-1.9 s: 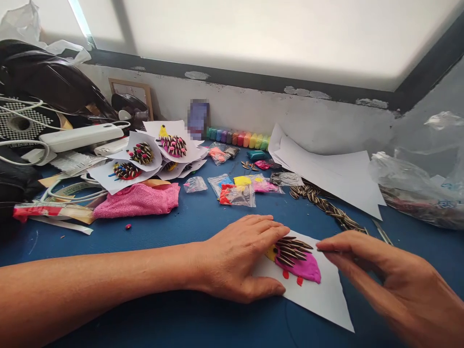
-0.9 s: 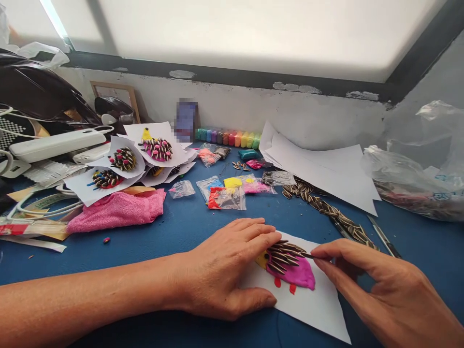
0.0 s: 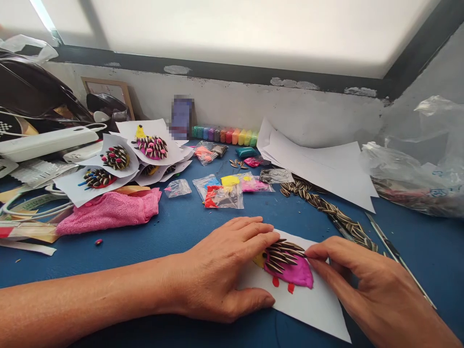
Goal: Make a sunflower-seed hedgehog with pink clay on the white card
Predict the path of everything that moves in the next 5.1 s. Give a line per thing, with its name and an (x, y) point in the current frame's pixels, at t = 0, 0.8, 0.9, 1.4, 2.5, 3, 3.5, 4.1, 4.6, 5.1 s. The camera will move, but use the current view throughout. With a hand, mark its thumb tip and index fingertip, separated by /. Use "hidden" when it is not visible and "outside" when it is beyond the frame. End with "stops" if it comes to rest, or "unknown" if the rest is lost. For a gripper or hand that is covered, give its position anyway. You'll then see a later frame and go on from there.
striped sunflower seed: hidden hidden hidden hidden hidden (310, 204) (307, 253) (300, 254) (295, 253) (295, 255)
left hand: (270, 304)/(285, 240) (270, 306)/(286, 238) (270, 306)/(286, 237) (276, 312)/(291, 237) (278, 309)/(277, 233) (277, 309)/(277, 233) (277, 310)/(282, 235) (277, 308)/(286, 236) stops
right hand: (313, 256)/(308, 257) (309, 253)/(290, 238) (305, 255)/(287, 238) (304, 256)/(285, 241) (317, 202)/(312, 201) (313, 205)/(313, 208) (321, 261)/(312, 250) (310, 262)/(306, 257) (308, 255)/(301, 259) (311, 257)/(300, 261)

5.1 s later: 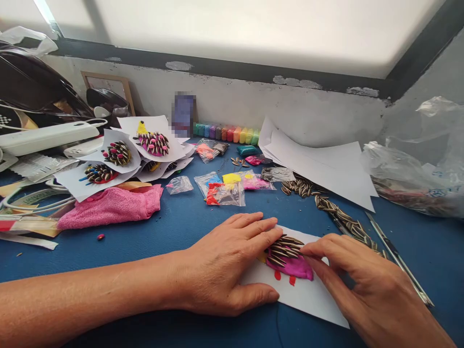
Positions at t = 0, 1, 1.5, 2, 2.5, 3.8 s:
left hand: (279, 304)/(288, 234) (275, 302)/(294, 240) (276, 304)/(295, 244) (277, 302)/(285, 229) (278, 303)/(282, 230) (278, 303)/(284, 233)
right hand: (313, 254)/(301, 258) (315, 253)/(298, 242) (317, 256)/(298, 245) (325, 249)/(307, 234) (335, 227)/(327, 222) (319, 221)/(310, 217)

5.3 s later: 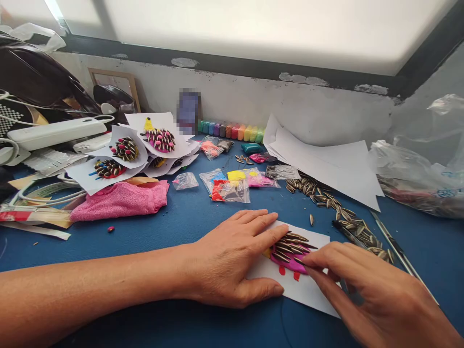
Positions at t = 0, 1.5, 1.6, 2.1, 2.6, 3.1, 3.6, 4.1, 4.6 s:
striped sunflower seed: (312, 219) (312, 219) (313, 221) (319, 228) (337, 224) (326, 231) (326, 231) hidden hidden
right hand: (317, 267)/(304, 265) (324, 224)/(310, 214) (317, 224)/(306, 218) (325, 228)/(317, 227) (345, 232)/(338, 233) (340, 222)/(328, 208) (330, 217)/(311, 208) (322, 212)/(308, 202) (337, 212)/(325, 208)

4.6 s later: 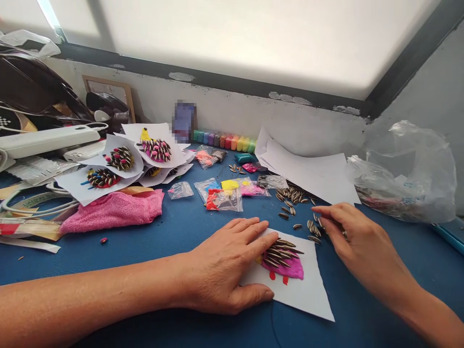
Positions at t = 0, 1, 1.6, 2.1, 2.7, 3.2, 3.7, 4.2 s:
striped sunflower seed: hidden (325, 258) (306, 254) (296, 253) (294, 254) (299, 257) stops
right hand: (318, 219)/(309, 215) (326, 259)/(325, 265) (316, 258)/(306, 257) (309, 256)/(304, 262) (303, 259)/(297, 265) (310, 257)/(303, 256) (321, 228)/(315, 231) (302, 225)/(300, 231)

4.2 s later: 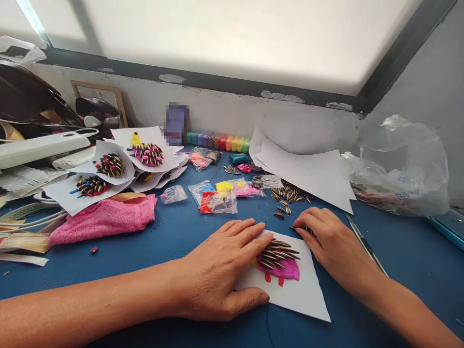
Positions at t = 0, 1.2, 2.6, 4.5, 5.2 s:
striped sunflower seed: hidden (299, 229) (302, 263) (292, 260) (292, 260)
right hand: (297, 224)/(296, 230) (300, 225)/(300, 234) (312, 265)/(308, 268) (324, 242)/(326, 242) (309, 226)/(305, 230)

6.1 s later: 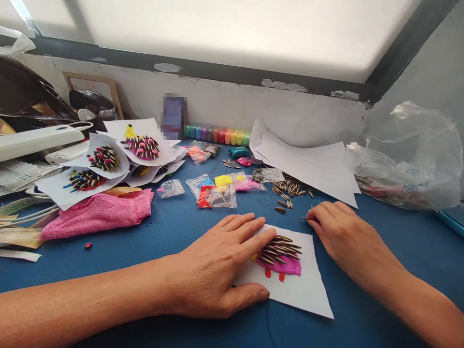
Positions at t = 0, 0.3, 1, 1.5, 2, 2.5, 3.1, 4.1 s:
striped sunflower seed: hidden hidden (328, 250) (326, 243) (304, 256) (297, 254) (294, 253) (299, 254)
right hand: (312, 218)/(312, 227) (330, 228)/(329, 236) (332, 251)/(330, 255) (331, 246)/(337, 262) (314, 260)/(311, 260) (306, 256)/(305, 261) (304, 253)/(306, 267) (325, 233)/(319, 234)

